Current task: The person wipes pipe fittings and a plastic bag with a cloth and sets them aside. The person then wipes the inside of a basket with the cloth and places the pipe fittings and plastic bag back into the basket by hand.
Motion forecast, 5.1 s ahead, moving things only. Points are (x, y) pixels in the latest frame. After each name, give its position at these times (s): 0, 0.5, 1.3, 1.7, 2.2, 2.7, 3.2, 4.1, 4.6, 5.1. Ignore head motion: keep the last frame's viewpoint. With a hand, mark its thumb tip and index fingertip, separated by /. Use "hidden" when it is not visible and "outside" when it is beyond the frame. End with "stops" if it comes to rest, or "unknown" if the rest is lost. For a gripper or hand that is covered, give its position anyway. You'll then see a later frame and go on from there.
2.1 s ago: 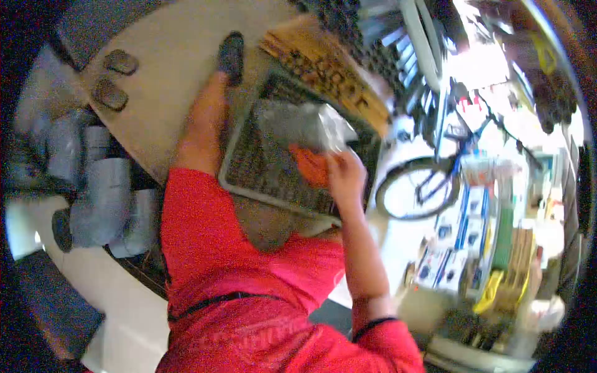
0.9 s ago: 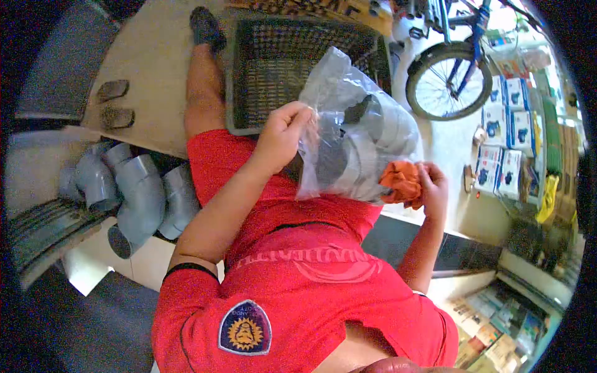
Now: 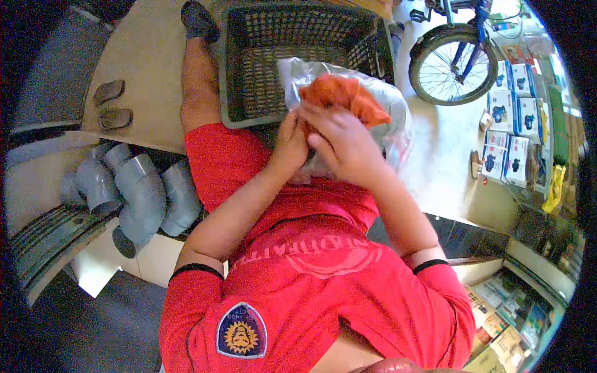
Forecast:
clear plastic bag of grey pipe fittings: (359, 112) (350, 126) (357, 119) (351, 129) (348, 118) (359, 135) (340, 136) (338, 134) (334, 132) (329, 123)
orange cloth: (343, 99) (398, 133) (365, 163) (400, 133) (356, 161) (436, 114) (385, 181) (378, 191) (353, 157) (352, 115)
left hand: (301, 111)/(308, 103) (347, 154)/(318, 90) (325, 144)/(315, 106) (334, 138)/(316, 103) (338, 128)/(306, 83) (350, 112)/(336, 112) (292, 111)/(292, 117) (303, 102)/(311, 112) (295, 94)/(306, 97) (301, 94)/(311, 99)
right hand: (312, 138)/(308, 113) (403, 135)/(407, 110) (381, 189)/(385, 166) (412, 121)/(414, 82) (345, 182)/(338, 157) (450, 136)/(454, 120) (369, 197)/(376, 199) (374, 190)/(384, 178) (344, 185)/(351, 181) (350, 159)/(348, 131)

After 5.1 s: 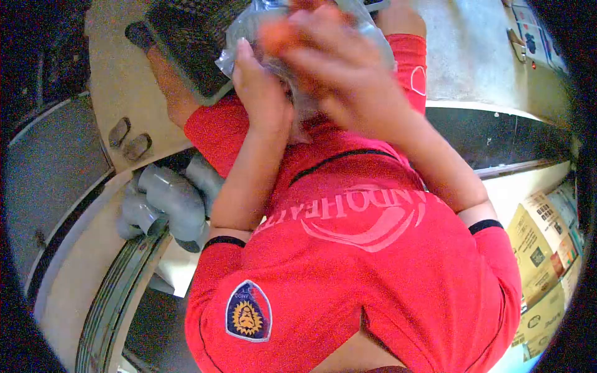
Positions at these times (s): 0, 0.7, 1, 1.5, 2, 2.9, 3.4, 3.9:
clear plastic bag of grey pipe fittings: (289, 51) (288, 54) (280, 71) (255, 100) (241, 146) (200, 158) (165, 313) (208, 274)
orange cloth: (289, 33) (483, 26) (329, 58) (370, 8) (242, 57) (242, 169) (324, 36) (316, 5)
left hand: (233, 45)/(255, 39) (316, 109)/(282, 117) (303, 95)/(287, 89) (226, 144)/(197, 115) (176, 141)/(197, 125) (140, 198)/(169, 177) (167, 363)/(167, 349) (193, 290)/(202, 287)
right hand: (324, 84)/(292, 55) (526, 28)/outside (338, 55)/(321, 29) (373, 4)/outside (235, 58)/(205, 60) (260, 195)/(242, 190) (287, 2)/outside outside

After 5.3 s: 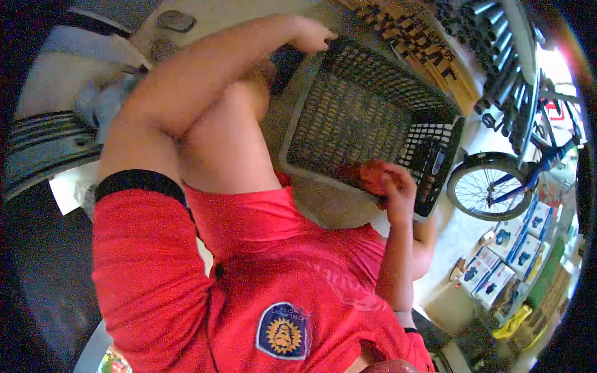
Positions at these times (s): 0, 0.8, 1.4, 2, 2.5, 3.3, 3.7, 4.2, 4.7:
orange cloth: (368, 175) (312, 65) (302, 99) (346, 43) (436, 119) (382, 60) (441, 121) (416, 188) (422, 188)
left hand: (330, 49)/(334, 38) (339, 36)/(343, 30) (340, 37)/(338, 33) (333, 57)/(337, 13) (331, 58)/(350, 23) (329, 53)/(346, 21) (331, 55)/(348, 25) (329, 54)/(346, 25) (335, 57)/(343, 22)
right hand: (383, 176)/(385, 167) (303, 83)/(305, 72) (296, 111)/(298, 87) (352, 36)/(356, 27) (455, 109)/(459, 107) (365, 56)/(367, 30) (456, 123)/(466, 110) (425, 214)/(431, 196) (424, 197)/(445, 178)

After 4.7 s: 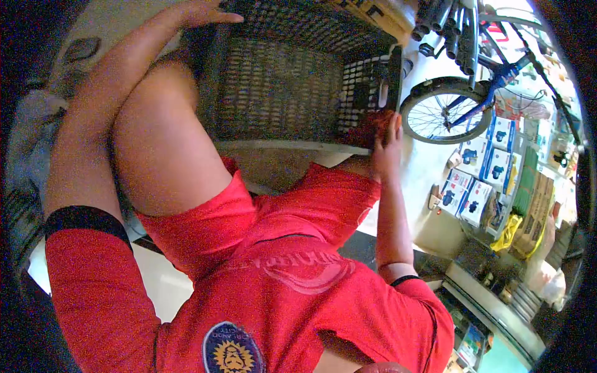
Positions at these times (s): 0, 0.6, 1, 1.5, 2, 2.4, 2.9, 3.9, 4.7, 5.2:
orange cloth: (375, 129) (290, 84) (251, 69) (306, 59) (323, 68) (248, 81) (323, 64) (234, 67) (293, 69) (278, 49)
dark plastic basket: (300, 79) (288, 77) (274, 62) (278, 55) (289, 59) (290, 54) (284, 58) (288, 66) (281, 69) (282, 64)
left hand: (243, 21)/outside (238, 18)/outside (238, 18)/outside (238, 15)/outside (238, 15)/outside (239, 12)/outside (241, 13)/outside (229, 20)/outside (223, 16)/outside (226, 15)/outside
right hand: (379, 137)/(396, 113) (300, 64)/(293, 61) (254, 79)/(250, 63) (291, 58)/(300, 47) (319, 61)/(329, 59) (257, 78)/(260, 67) (299, 64)/(305, 57) (234, 64)/(239, 50) (290, 72)/(299, 61) (242, 54)/(241, 41)

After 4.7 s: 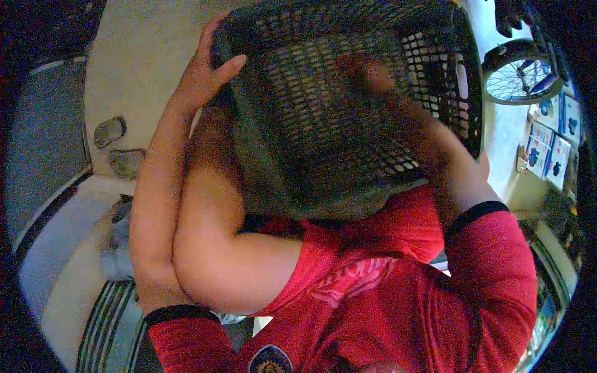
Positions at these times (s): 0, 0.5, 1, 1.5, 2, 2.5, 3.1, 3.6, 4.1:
orange cloth: (353, 65) (326, 49) (364, 42) (287, 75) (266, 44) (275, 46) (270, 64) (271, 40) outside
dark plastic basket: (350, 103) (349, 94) (350, 87) (362, 83) (370, 88) (375, 83) (379, 77) (371, 84) (359, 88)
left hand: (243, 60)/(222, 16) (247, 58)/(222, 14) (247, 57)/(220, 11) (251, 55)/(229, 11) (255, 50)/(233, 6) (256, 59)/(221, 13) (257, 34)/(234, 6) (244, 32)/(231, 14) (240, 37)/(218, 31)
right hand: (351, 70)/(355, 53) (288, 69)/(279, 55) (346, 50)/(342, 33) (294, 102)/(286, 93) (273, 43)/(266, 39) (263, 37)/(263, 39) (266, 61)/(266, 53) (263, 43)/(255, 30) outside

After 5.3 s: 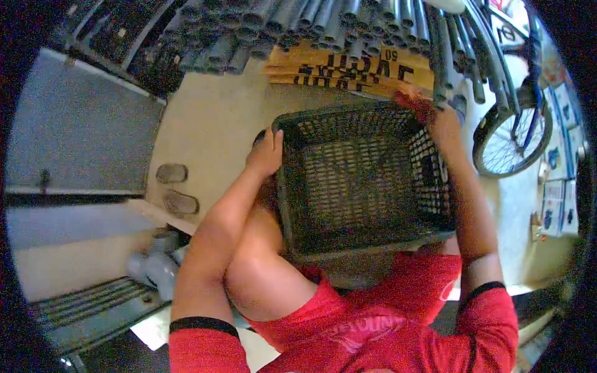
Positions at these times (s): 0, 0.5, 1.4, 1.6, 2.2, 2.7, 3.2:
orange cloth: (415, 104) (284, 126) (414, 109) (344, 115) (396, 103) (318, 125) (288, 217)
left hand: (280, 134)/(269, 128) (278, 136)/(269, 127) (280, 132)/(273, 134) (282, 132)/(272, 132) (281, 135)/(271, 128) (271, 123)/(282, 128) (278, 124)/(295, 137)
right hand: (430, 113)/(430, 106) (286, 135)/(283, 116) (422, 105)/(421, 92) (346, 120)/(355, 107) (409, 105)/(404, 90) (314, 128)/(311, 118) (299, 242)/(287, 231)

